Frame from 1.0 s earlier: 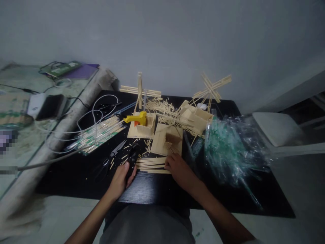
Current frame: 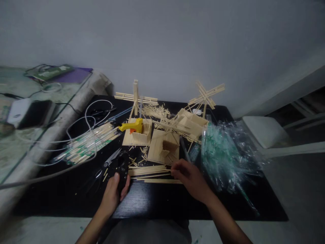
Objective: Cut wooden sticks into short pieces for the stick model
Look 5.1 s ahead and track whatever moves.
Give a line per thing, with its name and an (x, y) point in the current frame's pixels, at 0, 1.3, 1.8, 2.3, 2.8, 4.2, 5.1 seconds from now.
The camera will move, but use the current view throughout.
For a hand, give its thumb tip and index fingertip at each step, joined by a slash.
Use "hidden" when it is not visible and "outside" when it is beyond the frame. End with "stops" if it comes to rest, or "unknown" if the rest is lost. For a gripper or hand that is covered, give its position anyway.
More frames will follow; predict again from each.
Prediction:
black cutting pliers: (122, 168) (79, 172) (70, 172) (80, 162) (108, 160) (139, 177) (140, 177)
thin round wooden stick: (150, 176) (120, 181) (121, 175) (121, 176) (137, 172) (141, 159) (141, 159)
flat wooden measuring strip: (162, 181) (166, 181) (158, 176) (159, 182) (158, 178) (159, 173) (162, 174)
left hand: (116, 172)/(127, 188) (106, 171)/(99, 179) (99, 165)/(91, 175) (107, 164)/(99, 173) (119, 164)/(121, 172) (133, 186)/(142, 166) (136, 184)/(145, 164)
right hand: (170, 170)/(173, 172) (158, 185)/(153, 181) (162, 178)/(154, 174) (158, 183)/(150, 180) (154, 178)/(150, 176) (155, 172)/(157, 184) (149, 172)/(158, 181)

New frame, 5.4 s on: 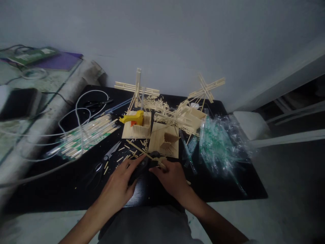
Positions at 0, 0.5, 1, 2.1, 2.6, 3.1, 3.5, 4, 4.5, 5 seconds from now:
black cutting pliers: (141, 169) (139, 168) (118, 158) (136, 177) (125, 157) (130, 149) (132, 153) (127, 167) (134, 170) (131, 169)
thin round wooden stick: (143, 152) (141, 151) (118, 144) (158, 184) (158, 187) (147, 178) (147, 178) (146, 196) (150, 195) (148, 193)
flat wooden measuring strip: (164, 167) (164, 167) (173, 174) (159, 172) stops
left hand: (136, 176)/(144, 155) (138, 175)/(143, 162) (122, 162)/(122, 155) (141, 177)/(132, 185) (129, 162)/(127, 167) (138, 159)/(134, 165) (141, 162)/(130, 173) (137, 174)/(127, 193) (142, 177)/(130, 192) (140, 176)/(129, 193)
right hand: (149, 167)/(159, 174) (148, 166)/(159, 178) (159, 170)/(156, 172) (155, 182)/(147, 170) (154, 189)/(147, 176) (157, 196)/(147, 191) (157, 193)/(148, 192) (176, 147)/(176, 144) (174, 145)/(175, 148) (168, 155)/(167, 158)

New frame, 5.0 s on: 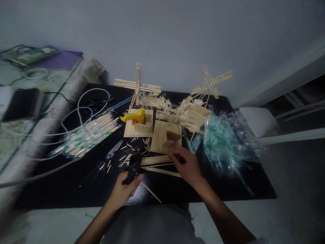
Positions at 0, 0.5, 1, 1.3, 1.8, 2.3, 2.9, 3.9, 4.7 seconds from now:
black cutting pliers: (133, 168) (115, 162) (117, 162) (116, 162) (116, 162) (115, 162) (119, 164) (121, 161) (118, 158)
thin round wooden stick: (151, 192) (138, 180) (145, 170) (145, 169) (145, 170) (145, 172) (145, 175) (148, 172) (149, 171)
flat wooden measuring strip: (166, 172) (167, 178) (172, 180) (174, 180) (174, 179) (174, 181) (172, 183) (169, 177) (166, 177)
left hand: (142, 175)/(131, 192) (128, 164)/(123, 176) (133, 164)/(130, 174) (133, 164)/(130, 171) (133, 164)/(129, 172) (133, 164)/(129, 172) (137, 164)/(131, 173) (135, 163)/(135, 167) (133, 163)/(132, 165)
right hand: (170, 154)/(170, 157) (160, 172)/(158, 176) (165, 171)/(163, 179) (165, 174)/(162, 179) (166, 174)/(163, 178) (164, 177)/(162, 180) (161, 176)/(164, 183) (160, 175)/(161, 179) (160, 171)/(157, 176)

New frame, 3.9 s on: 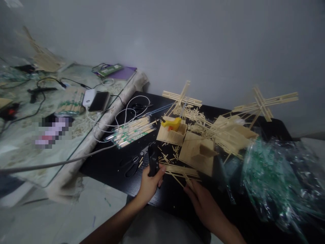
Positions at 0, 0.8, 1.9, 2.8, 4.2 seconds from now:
black cutting pliers: (153, 159) (151, 156) (146, 154) (167, 165) hidden
thin round wooden stick: (175, 178) (176, 178) (167, 172) (177, 180) (179, 181)
flat wooden measuring strip: (196, 192) (193, 191) (192, 195) (189, 192) (188, 191)
left hand: (166, 166)/(163, 169) (163, 164)/(161, 167) (158, 162)/(156, 164) (173, 173)/(169, 177) unknown
right hand: (185, 186)/(184, 191) (187, 182)/(181, 187) (185, 182)/(180, 192) (181, 182)/(184, 200) (185, 183)/(178, 191)

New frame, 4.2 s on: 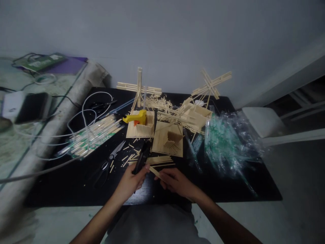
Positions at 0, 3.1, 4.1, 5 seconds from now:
black cutting pliers: hidden (128, 167) (127, 161) (141, 170)
thin round wooden stick: (155, 172) (158, 175) (153, 168) (156, 159)
flat wooden measuring strip: (164, 178) (162, 176) (161, 174) (165, 167)

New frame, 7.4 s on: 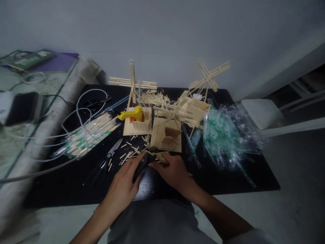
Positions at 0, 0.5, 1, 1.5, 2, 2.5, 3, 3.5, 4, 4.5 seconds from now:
black cutting pliers: (143, 165) (124, 162) (129, 169) (140, 168) (137, 168) (140, 169) (139, 170) (135, 168) (123, 159) (129, 160)
thin round wooden stick: (156, 157) (134, 147) (146, 154) (158, 160) (159, 165) (161, 170) (162, 175) (159, 166) stops
flat wooden measuring strip: (168, 163) (177, 165) (174, 170) stops
left hand: (141, 171)/(145, 152) (131, 163)/(129, 154) (134, 169)/(133, 168) (139, 172)/(138, 172) (136, 168)/(135, 171) (140, 169)/(138, 174) (140, 171)/(135, 177) (134, 169)/(132, 180) (119, 164)/(126, 180) (125, 166)/(129, 177)
right hand: (149, 162)/(161, 168) (157, 162)/(164, 163) (158, 171)/(155, 165) (160, 167)/(158, 163) (156, 165)/(155, 166) (156, 168)/(155, 158) (155, 172)/(149, 162) (154, 159)/(149, 146) (151, 159)/(153, 153) (153, 159)/(154, 155)

